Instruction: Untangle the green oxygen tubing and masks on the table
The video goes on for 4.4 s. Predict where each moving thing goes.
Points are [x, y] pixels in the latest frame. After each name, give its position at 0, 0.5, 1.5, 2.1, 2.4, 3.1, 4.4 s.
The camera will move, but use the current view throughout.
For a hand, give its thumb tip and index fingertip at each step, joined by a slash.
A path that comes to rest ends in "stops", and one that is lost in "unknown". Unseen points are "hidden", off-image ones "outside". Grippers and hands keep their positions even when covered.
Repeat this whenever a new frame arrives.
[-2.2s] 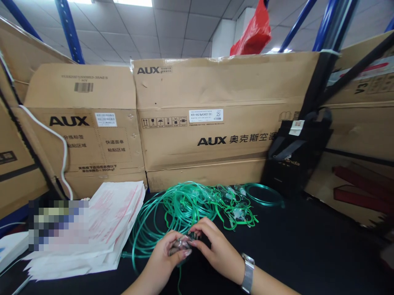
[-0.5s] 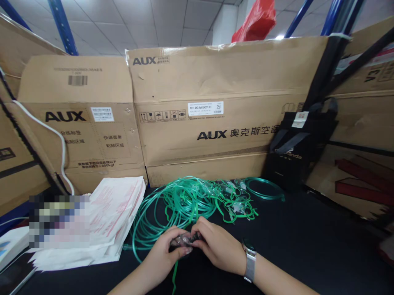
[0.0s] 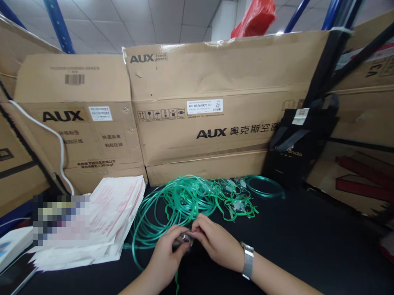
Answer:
clear oxygen mask with green strap and tubing: [182, 241] [185, 241] [186, 244] [187, 232] [186, 237] [185, 245] [178, 238]
small silver metal nose clip: [187, 236] [189, 229] [187, 235] [184, 226] [185, 230] [187, 240] hidden
left hand: [191, 243]/[194, 235] [185, 237]/[187, 229] [190, 241]/[187, 234] [186, 233]/[184, 229] [189, 239]/[187, 231] [192, 247]/[192, 240] [186, 235]/[185, 232]
right hand: [195, 231]/[192, 234] [194, 233]/[194, 234] [192, 232]/[200, 239] [200, 215]/[196, 218] [196, 224]/[189, 228] [195, 240]/[194, 238] [192, 243]/[198, 245]

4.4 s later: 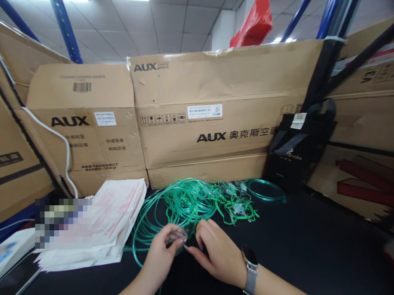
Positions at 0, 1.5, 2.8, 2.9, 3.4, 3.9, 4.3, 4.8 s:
clear oxygen mask with green strap and tubing: [178, 240] [188, 246] [194, 231] stops
left hand: [186, 237]/[185, 234] [192, 242]/[188, 246] unknown
right hand: [191, 244]/[198, 247] [193, 230]/[194, 241] [196, 223]/[201, 227] stops

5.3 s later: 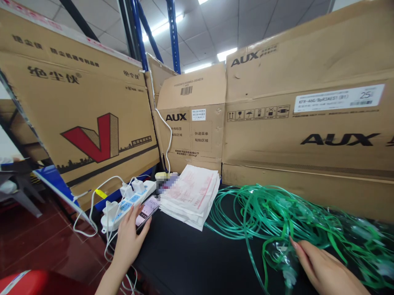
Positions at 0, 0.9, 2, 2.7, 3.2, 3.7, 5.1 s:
clear oxygen mask with green strap and tubing: [285, 255] [285, 254] [284, 254] [284, 254] [284, 255] [286, 250] [293, 269]
left hand: [148, 219]/[143, 205] [148, 220]/[141, 205] [151, 222]/[147, 208] [149, 221]/[143, 206] [149, 221]/[143, 206] [159, 227]/[157, 215] [304, 286]/outside
right hand: [295, 252]/[294, 253] [295, 252]/[294, 253] [295, 252]/[294, 254] [294, 250]/[295, 255] [295, 251]/[294, 254] [296, 242]/[303, 255] [295, 252]/[294, 263]

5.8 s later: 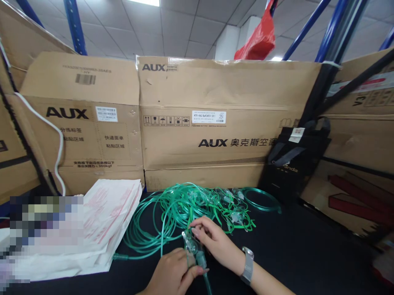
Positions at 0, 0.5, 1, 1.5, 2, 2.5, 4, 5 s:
clear oxygen mask with green strap and tubing: [194, 245] [169, 224] [167, 220] [167, 221] [168, 222] [175, 227] [188, 225] [189, 225]
small silver metal nose clip: [185, 238] [192, 252] [189, 250] [211, 210] [250, 202] hidden hidden hidden
left hand: [201, 265]/[198, 273] [173, 227]/[177, 244] [170, 220]/[174, 238] [171, 220]/[174, 237] [172, 223]/[175, 241] [180, 233]/[183, 248] [193, 242]/[191, 251] [191, 242]/[191, 250]
right hand: [195, 226]/[192, 229] [196, 238]/[192, 234] [191, 260]/[197, 247] [217, 212]/[221, 216] [254, 201]/[253, 203] [224, 200]/[220, 201] [216, 221]/[216, 201] [217, 222]/[210, 212]

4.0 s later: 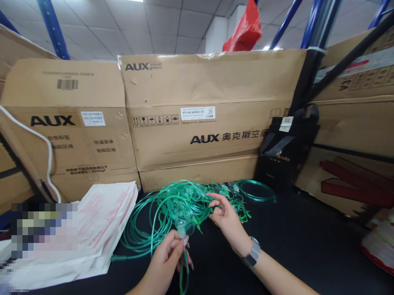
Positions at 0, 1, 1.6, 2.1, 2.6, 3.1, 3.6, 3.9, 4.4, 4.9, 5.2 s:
clear oxygen mask with green strap and tubing: [183, 221] [184, 221] [184, 222] [184, 223] [184, 224] [183, 230] stops
left hand: [187, 238]/[187, 246] [186, 238]/[187, 246] [185, 237]/[187, 246] [185, 237]/[187, 247] [185, 237]/[186, 247] [184, 234]/[184, 250] [188, 238]/[184, 255] [189, 239]/[184, 257] [187, 238]/[185, 254] stops
right hand: [210, 215]/[209, 195] [209, 217]/[202, 207] [197, 221]/[193, 221] [198, 221]/[192, 222] [195, 220]/[194, 225] [192, 228]/[195, 230] [204, 223]/[203, 231] [208, 216]/[208, 223] [203, 229]/[197, 218] [198, 228]/[200, 227] [202, 215]/[205, 217]

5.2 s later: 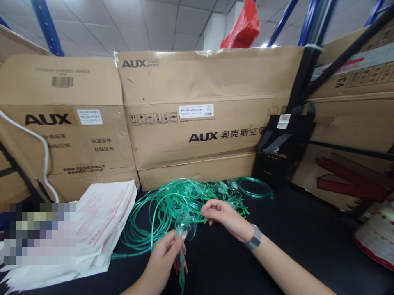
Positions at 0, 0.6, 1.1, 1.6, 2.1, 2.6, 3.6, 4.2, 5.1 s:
clear oxygen mask with green strap and tubing: [185, 225] [185, 226] [182, 223] [183, 224] [182, 222] [185, 222] [184, 224] [183, 224] [179, 219]
left hand: [186, 234]/[185, 249] [186, 234]/[185, 249] [184, 231]/[183, 245] [185, 228]/[177, 245] [183, 232]/[176, 247] [185, 231]/[176, 247] [184, 235]/[176, 251] [183, 233]/[176, 249] [179, 227]/[174, 242]
right hand: [201, 212]/[204, 214] [204, 208]/[205, 194] [193, 222]/[196, 222] [193, 233]/[199, 244] [195, 236]/[201, 242] [194, 231]/[205, 237] [192, 231]/[199, 234] [193, 234]/[202, 243] [197, 232]/[205, 235]

